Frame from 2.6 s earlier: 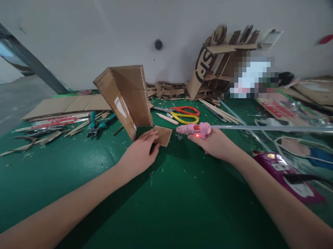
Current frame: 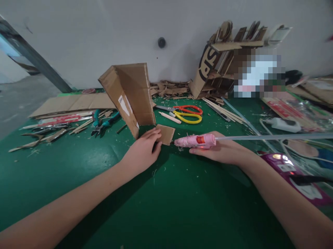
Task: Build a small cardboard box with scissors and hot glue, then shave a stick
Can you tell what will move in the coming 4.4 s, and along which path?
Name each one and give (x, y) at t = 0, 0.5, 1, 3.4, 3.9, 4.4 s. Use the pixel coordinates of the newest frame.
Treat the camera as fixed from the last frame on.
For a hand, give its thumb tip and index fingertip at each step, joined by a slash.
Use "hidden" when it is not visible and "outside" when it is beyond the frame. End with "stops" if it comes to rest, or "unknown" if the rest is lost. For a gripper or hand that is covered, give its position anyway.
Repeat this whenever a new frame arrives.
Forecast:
pink hot glue gun: (199, 139) (199, 137) (199, 131) (200, 135) (198, 133) (197, 133)
small cardboard square: (165, 134) (165, 134) (165, 134) (162, 146) stops
left hand: (161, 143)/(163, 136) (161, 143)/(162, 135) (161, 141)/(163, 138) (158, 145)/(165, 143) stops

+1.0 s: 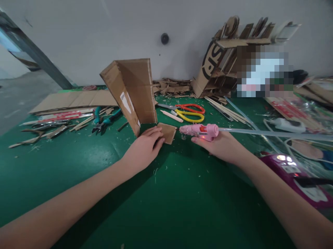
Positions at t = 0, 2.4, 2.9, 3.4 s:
small cardboard square: (166, 133) (164, 144) stops
right hand: (193, 138)/(193, 140) (194, 144)/(199, 148) (192, 142)/(196, 147) (191, 142)/(194, 146)

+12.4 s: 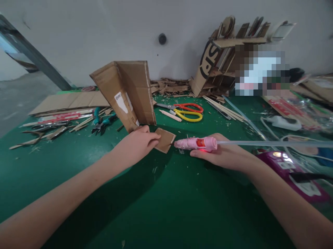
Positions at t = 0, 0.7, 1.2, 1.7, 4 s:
pink hot glue gun: (200, 143) (199, 147) (199, 145) (197, 150) (231, 110)
right hand: (191, 152)/(200, 158) (190, 156)/(206, 162) (190, 155)/(209, 160) (189, 160)/(206, 165) (222, 118)/(226, 118)

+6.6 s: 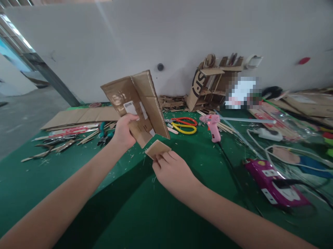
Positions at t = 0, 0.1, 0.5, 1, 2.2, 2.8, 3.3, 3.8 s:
large folded cardboard piece with white label: (139, 108) (141, 109) (147, 114) (148, 118) (150, 118) stops
right hand: (160, 166)/(156, 162) (159, 165)/(154, 160) (158, 163)/(153, 159) (159, 163)/(155, 162) (161, 157)/(159, 152) (159, 161)/(153, 158) (159, 161)/(152, 157) (167, 143)/(172, 140)

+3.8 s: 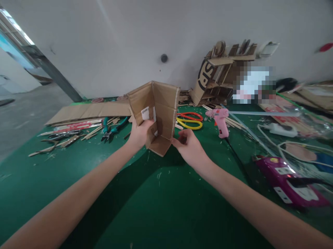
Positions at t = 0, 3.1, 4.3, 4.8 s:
small cardboard square: (160, 146) (160, 146) (161, 131) (174, 135)
large folded cardboard piece with white label: (155, 112) (157, 112) (153, 114) (156, 119)
left hand: (154, 118)/(152, 117) (155, 122)/(157, 119) (145, 106)/(157, 115) (150, 107)/(159, 112)
right hand: (171, 138)/(176, 135) (166, 134)/(168, 138) (175, 142)/(184, 111) (173, 143)/(176, 117)

